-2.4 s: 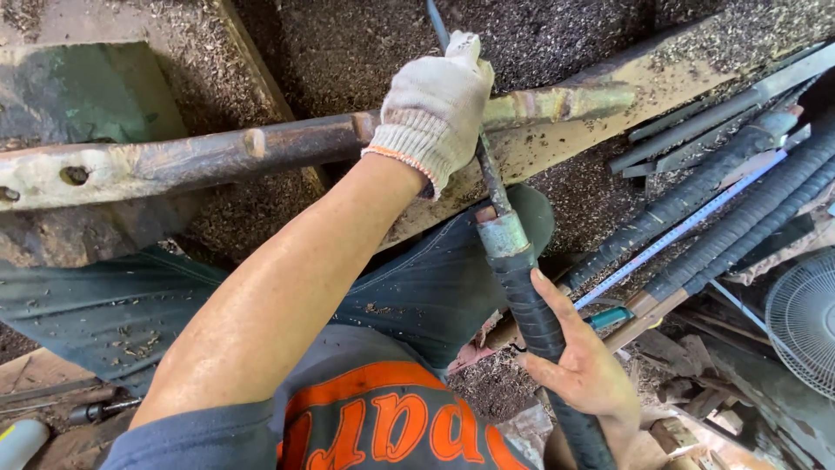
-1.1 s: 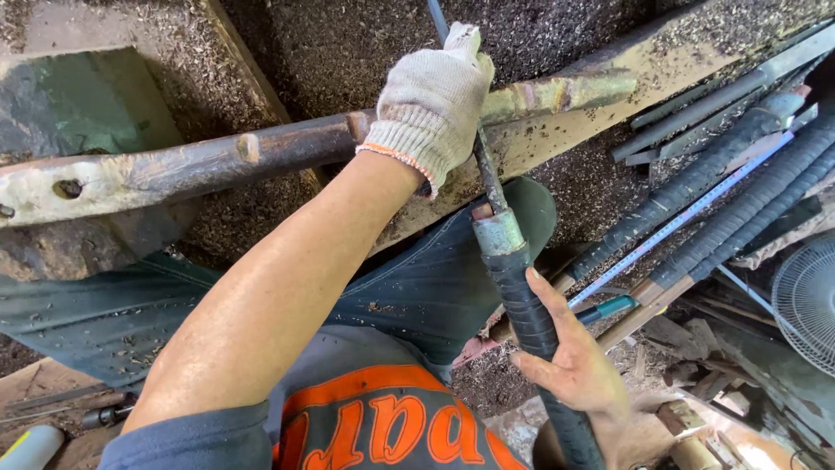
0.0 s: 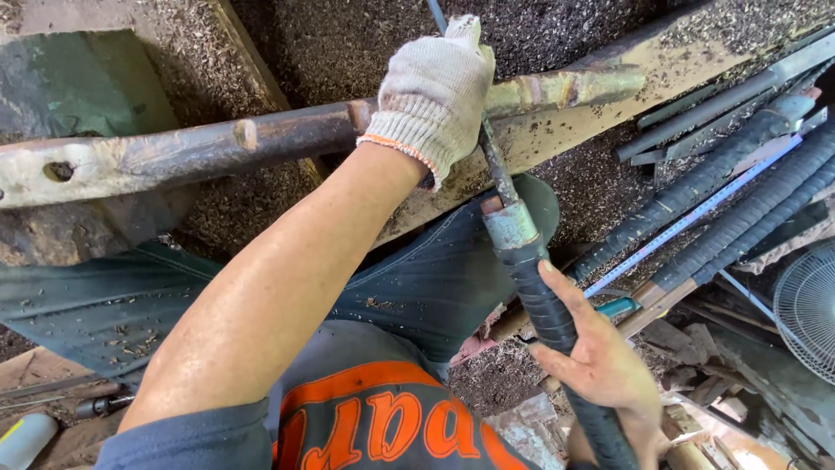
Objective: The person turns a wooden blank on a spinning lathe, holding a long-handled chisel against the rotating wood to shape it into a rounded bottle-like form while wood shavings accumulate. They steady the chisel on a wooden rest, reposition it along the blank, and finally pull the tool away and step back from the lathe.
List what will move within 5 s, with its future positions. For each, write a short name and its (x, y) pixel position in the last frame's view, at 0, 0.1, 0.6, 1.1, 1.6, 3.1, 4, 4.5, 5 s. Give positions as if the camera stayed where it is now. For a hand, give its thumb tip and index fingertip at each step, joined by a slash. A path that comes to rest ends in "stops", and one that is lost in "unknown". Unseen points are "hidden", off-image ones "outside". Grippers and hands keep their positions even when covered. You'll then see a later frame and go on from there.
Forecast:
long chisel with black-wrapped handle: (510, 227) (515, 226) (500, 231) (482, 236) (486, 237) (482, 235) (494, 229) (493, 233) (479, 235)
left hand: (461, 87)/(469, 55) (463, 90)/(470, 63) (463, 92)/(473, 66) (466, 94)/(481, 63) (464, 111)/(475, 80) (475, 84)/(478, 57) (470, 95)/(477, 72) (468, 107)/(476, 80) (470, 105)/(484, 77)
right hand: (535, 352)/(545, 270) (542, 350)/(550, 266) (512, 360)/(527, 277) (484, 372)/(505, 287) (489, 367)/(510, 284) (478, 367)/(506, 285) (497, 358)/(519, 279) (492, 362)/(520, 283) (463, 368)/(500, 285)

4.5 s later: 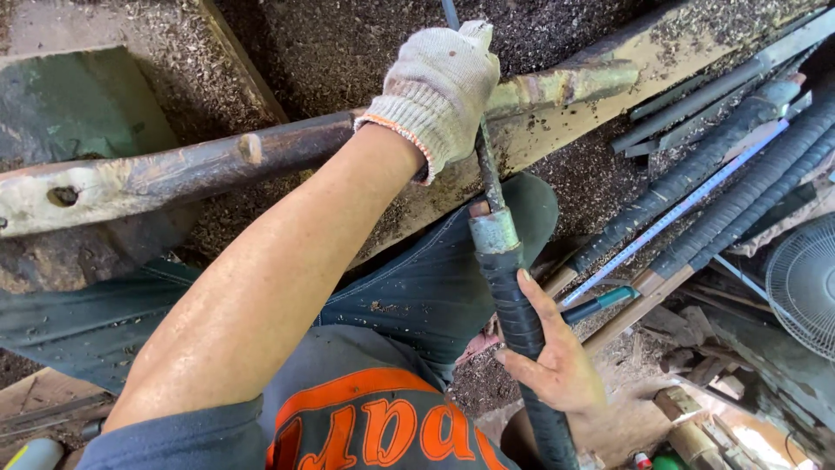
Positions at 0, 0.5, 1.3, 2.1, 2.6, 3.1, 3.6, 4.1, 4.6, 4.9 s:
long chisel with black-wrapped handle: (493, 232) (478, 235) (498, 228) (486, 234) (468, 241) (476, 236) (494, 230) (514, 225) (522, 223) (513, 225)
left hand: (458, 109)/(465, 81) (460, 106)/(472, 77) (458, 115)/(461, 86) (455, 114)/(463, 86) (450, 120)/(462, 92) (443, 124)/(451, 95) (448, 124)/(456, 91) (461, 124)/(455, 92) (464, 121)/(460, 90) (461, 123)/(463, 90)
right hand: (501, 361)/(523, 280) (472, 369)/(503, 284) (511, 353)/(526, 275) (488, 366)/(513, 283) (456, 373)/(492, 289) (476, 364)/(501, 285) (508, 355)/(522, 279) (544, 347)/(551, 273) (553, 344)/(559, 265) (536, 349)/(546, 271)

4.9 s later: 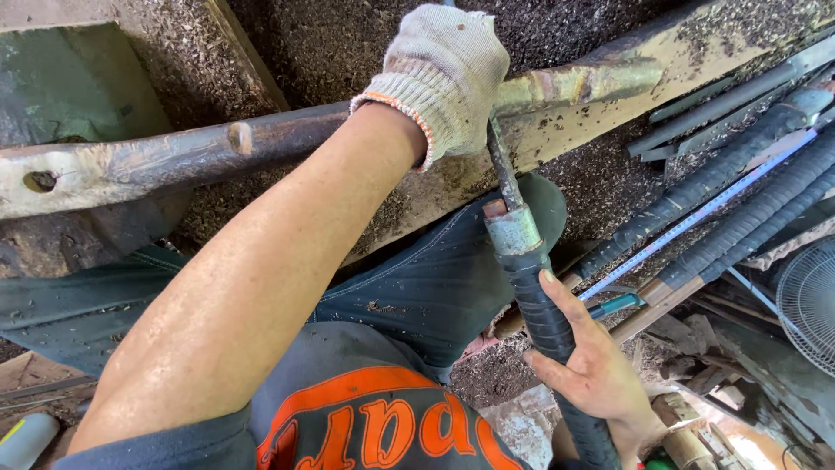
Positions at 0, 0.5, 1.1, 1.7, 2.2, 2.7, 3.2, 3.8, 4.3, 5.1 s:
long chisel with black-wrapped handle: (513, 231) (488, 239) (460, 243) (458, 241) (473, 239) (498, 233) (503, 230) (476, 240) (463, 238) (475, 236)
left hand: (465, 122)/(469, 88) (454, 112)/(467, 86) (447, 120)/(460, 89) (445, 121)/(456, 91) (451, 119)/(461, 86) (466, 113)/(471, 81) (468, 113)/(471, 83) (460, 105)/(471, 76) (454, 119)/(465, 83) (454, 109)/(471, 79)
right hand: (528, 360)/(543, 280) (492, 372)/(519, 290) (445, 381)/(486, 297) (436, 377)/(481, 295) (464, 373)/(497, 293) (506, 361)/(526, 284) (510, 360)/(530, 281) (467, 381)/(502, 296) (445, 380)/(484, 296) (464, 375)/(500, 292)

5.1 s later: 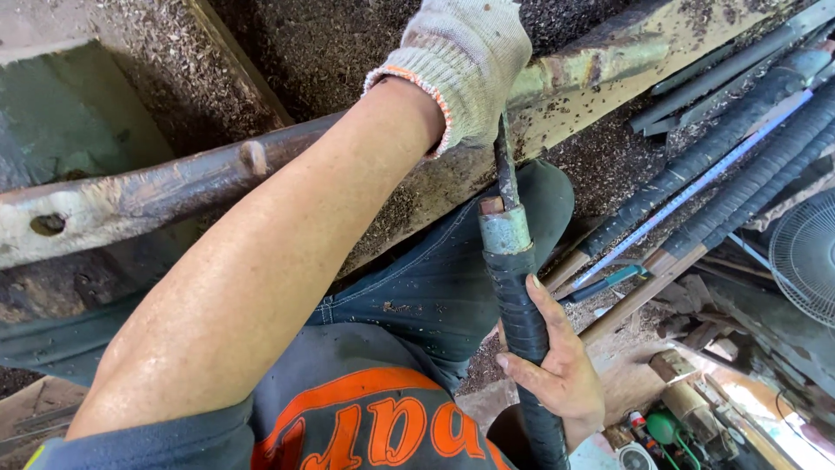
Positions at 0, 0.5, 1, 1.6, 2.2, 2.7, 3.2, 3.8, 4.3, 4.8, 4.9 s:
long chisel with black-wrapped handle: (505, 231) (517, 226) (537, 219) (547, 215) (531, 220) (507, 226) (492, 234) (490, 230) (508, 226) (525, 219) (532, 216)
left hand: (478, 105)/(493, 73) (483, 104)/(491, 73) (493, 106)/(494, 71) (495, 103)/(494, 69) (494, 94)/(500, 66) (483, 87)/(495, 57) (477, 92)/(490, 62) (486, 83)/(490, 64) (482, 83)/(490, 57) (486, 92)/(491, 64) (488, 90)/(491, 61)
right hand: (501, 366)/(529, 283) (525, 354)/(544, 278) (556, 344)/(566, 270) (576, 338)/(582, 263) (549, 346)/(561, 272) (507, 361)/(534, 278) (481, 371)/(517, 287) (481, 368)/(515, 281) (507, 359)/(533, 278) (536, 344)/(552, 271) (547, 344)/(559, 269)

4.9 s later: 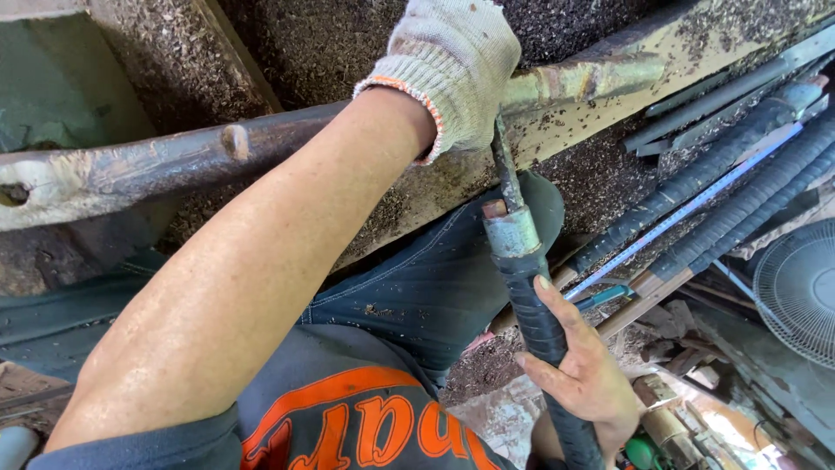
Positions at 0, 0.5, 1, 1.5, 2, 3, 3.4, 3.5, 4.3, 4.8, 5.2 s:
long chisel with black-wrapped handle: (511, 234) (514, 232) (486, 247) (472, 252) (470, 254) (491, 296) (508, 285) (506, 285) (476, 229) (495, 226) (502, 226)
right hand: (522, 363)/(538, 288) (527, 362)/(543, 284) (483, 384)/(514, 298) (459, 397)/(501, 302) (446, 399)/(493, 308) (504, 419)/(527, 331) (530, 410)/(545, 317) (530, 414)/(544, 314) (466, 381)/(506, 286) (505, 372)/(529, 275) (515, 370)/(535, 272)

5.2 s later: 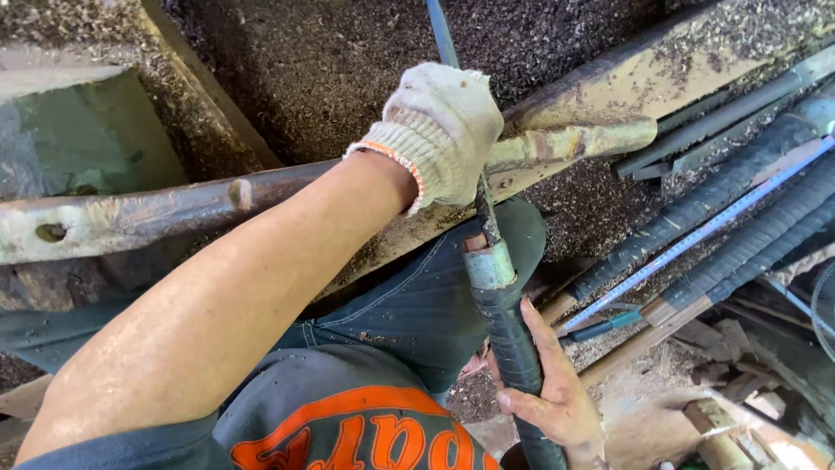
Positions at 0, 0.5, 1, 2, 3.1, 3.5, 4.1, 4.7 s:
long chisel with black-wrapped handle: (489, 266) (478, 269) (463, 273) (724, 382) (493, 276) (495, 247) (511, 239) (519, 242)
notched wooden tool rest bar with holes: (277, 187) (277, 187) (277, 187) (345, 178) (315, 170) stops
left hand: (455, 180)/(448, 147) (458, 184)/(461, 145) (458, 186)/(463, 151) (307, 214)/(291, 191) (460, 135)/(514, 102) (470, 144)/(477, 120) (481, 147)/(473, 120) (478, 145)/(476, 118)
right hand: (503, 404)/(526, 308) (477, 413)/(511, 321) (437, 418)/(480, 332) (669, 465)/(679, 374) (490, 380)/(519, 283) (495, 349)/(520, 250) (513, 340)/(539, 246) (528, 345)/(550, 248)

